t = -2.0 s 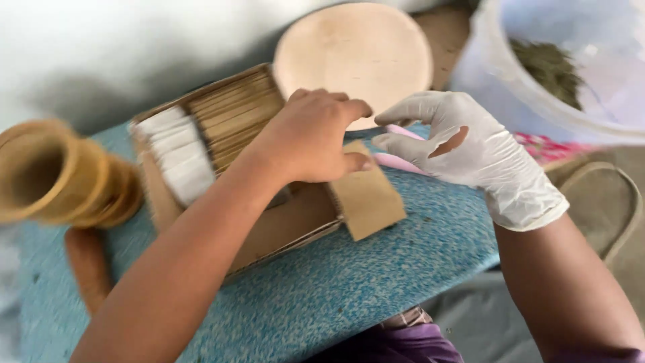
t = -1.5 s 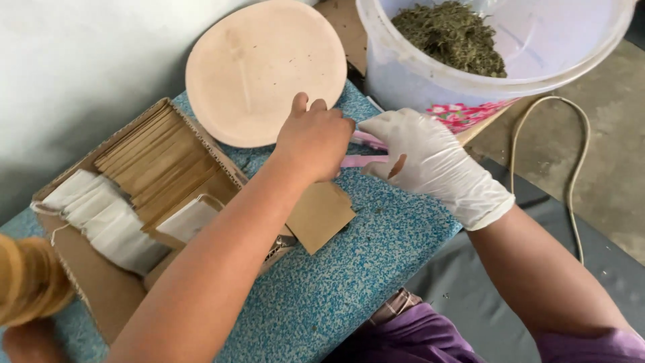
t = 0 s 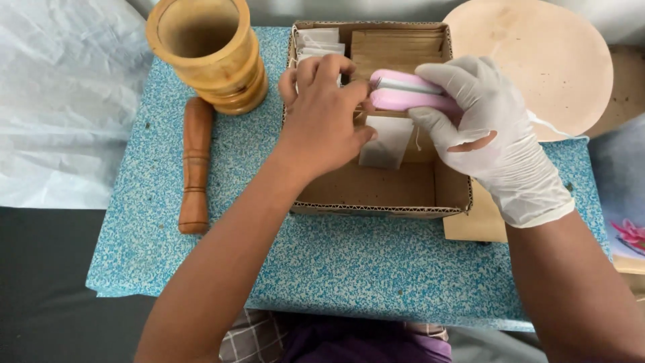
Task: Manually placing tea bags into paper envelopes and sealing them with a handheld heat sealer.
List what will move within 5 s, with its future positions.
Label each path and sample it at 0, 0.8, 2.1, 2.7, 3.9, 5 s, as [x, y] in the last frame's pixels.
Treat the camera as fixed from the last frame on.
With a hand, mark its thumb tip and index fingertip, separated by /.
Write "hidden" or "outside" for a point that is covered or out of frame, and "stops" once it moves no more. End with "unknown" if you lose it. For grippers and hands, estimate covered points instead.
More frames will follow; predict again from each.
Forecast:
pink handheld heat sealer: [433, 96] [444, 92] [421, 99] [418, 103] [418, 96] [401, 93]
white tea bag: [384, 141] [380, 126] [374, 116] [373, 122] [380, 122] [365, 124]
left hand: [376, 135]/[365, 110] [356, 106]/[354, 86] [357, 112]/[339, 81] [357, 108]/[335, 90] [388, 116]/[379, 73] [372, 102]/[362, 89]
right hand: [419, 112]/[423, 71] [430, 109]/[438, 67] [410, 108]/[418, 77] [402, 119]/[414, 77] [410, 99]/[406, 72] [367, 107]/[394, 22]

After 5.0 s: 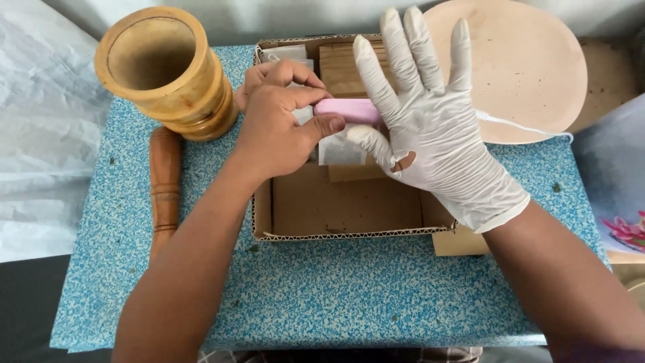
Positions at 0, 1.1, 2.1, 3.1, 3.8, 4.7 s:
left hand: [345, 121]/[334, 107] [344, 121]/[336, 103] [343, 119]/[337, 102] [343, 118]/[334, 100] [347, 117]/[340, 109] [341, 112]/[327, 126]
right hand: [340, 129]/[358, 40] [341, 143]/[350, 51] [343, 140]/[354, 52] [369, 103]/[376, 74] [378, 100]/[399, 128] [370, 102]/[386, 109]

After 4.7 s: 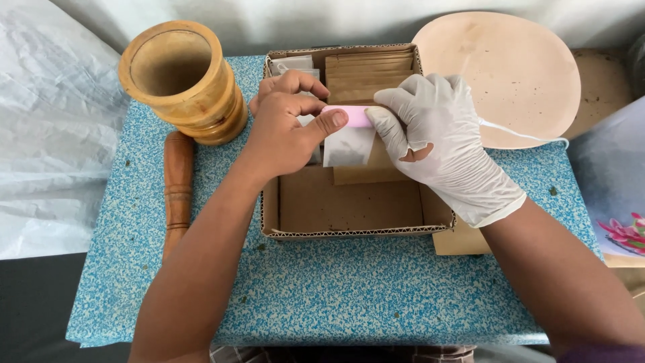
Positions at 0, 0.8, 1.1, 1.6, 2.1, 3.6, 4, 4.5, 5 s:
pink handheld heat sealer: [365, 116] [377, 115] [378, 115] [378, 116] [378, 116] [377, 105] stops
left hand: [345, 116]/[332, 130] [346, 114]/[336, 129] [346, 113]/[338, 125] [344, 114]/[339, 122] [345, 115]/[340, 122] [344, 99]/[339, 106] stops
right hand: [373, 107]/[388, 114] [366, 124]/[365, 73] [368, 130]/[365, 74] [366, 131]/[364, 75] [363, 132]/[365, 74] [361, 123]/[365, 69] stops

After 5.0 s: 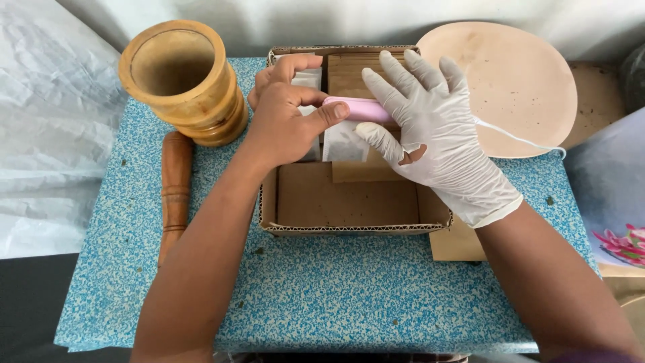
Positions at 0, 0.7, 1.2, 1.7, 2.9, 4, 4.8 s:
pink handheld heat sealer: [379, 111] [381, 109] [380, 109] [380, 110] [376, 114] [593, 158] [581, 208]
white tea bag: [345, 142] [346, 141] [345, 141] [345, 141] [354, 160] stops
left hand: [349, 108]/[340, 109] [347, 109]/[340, 111] [348, 108]/[341, 111] [348, 108]/[341, 111] [355, 120]/[342, 118] [515, 170]/[535, 144] [455, 220]/[467, 164]
right hand: [361, 131]/[368, 75] [363, 131]/[368, 76] [363, 130]/[369, 74] [362, 132]/[368, 75] [378, 108]/[389, 110] [532, 171]/[573, 188] [500, 203]/[529, 170]

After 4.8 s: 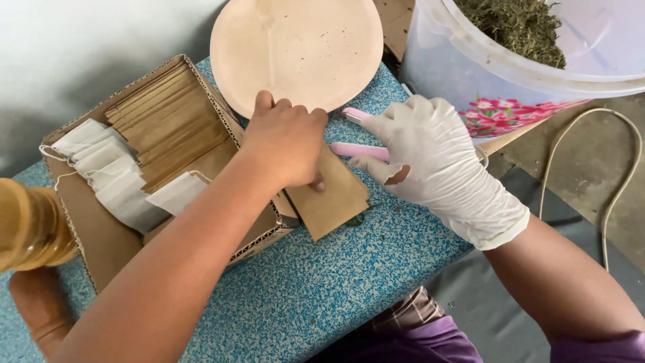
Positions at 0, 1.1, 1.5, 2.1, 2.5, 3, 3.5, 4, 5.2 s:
pink handheld heat sealer: [378, 141] [362, 157] stops
brown paper envelope: [328, 192] [319, 181] [294, 133] [78, 209] [82, 174] [79, 175] [75, 180] [29, 183] [119, 209]
left hand: [326, 192]/[309, 133] [299, 116]/[305, 129] [283, 91]/[273, 82] [16, 172]/outside [106, 172]/[33, 139] [186, 193]/outside [164, 197]/[3, 143] [125, 182]/outside [181, 214]/[95, 151]
right hand: [344, 159]/[351, 112] [352, 187]/[348, 163] [321, 138]/[326, 129] [107, 174]/[61, 133] [105, 159]/[92, 117] [113, 193]/[99, 150] [102, 188]/[88, 147] [134, 214]/[114, 201] [120, 168]/[90, 131]

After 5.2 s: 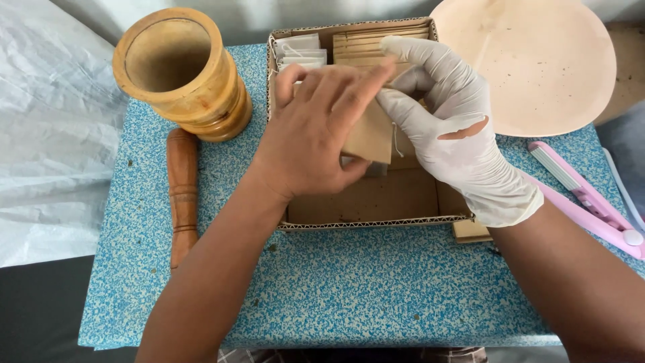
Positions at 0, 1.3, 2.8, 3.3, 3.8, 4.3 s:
brown paper envelope: [363, 126] [350, 102] [355, 106] [355, 100] [354, 98] [350, 87]
left hand: [365, 157]/[383, 66] [382, 152]/[371, 71] [377, 149]/[363, 47] [374, 148]/[347, 44] [372, 143]/[350, 50] [363, 133]/[333, 38]
right hand: [386, 91]/[387, 46] [374, 105]/[386, 55] [373, 110]/[384, 33] [369, 120]/[384, 31] [370, 119]/[385, 31] [375, 116]/[395, 21]

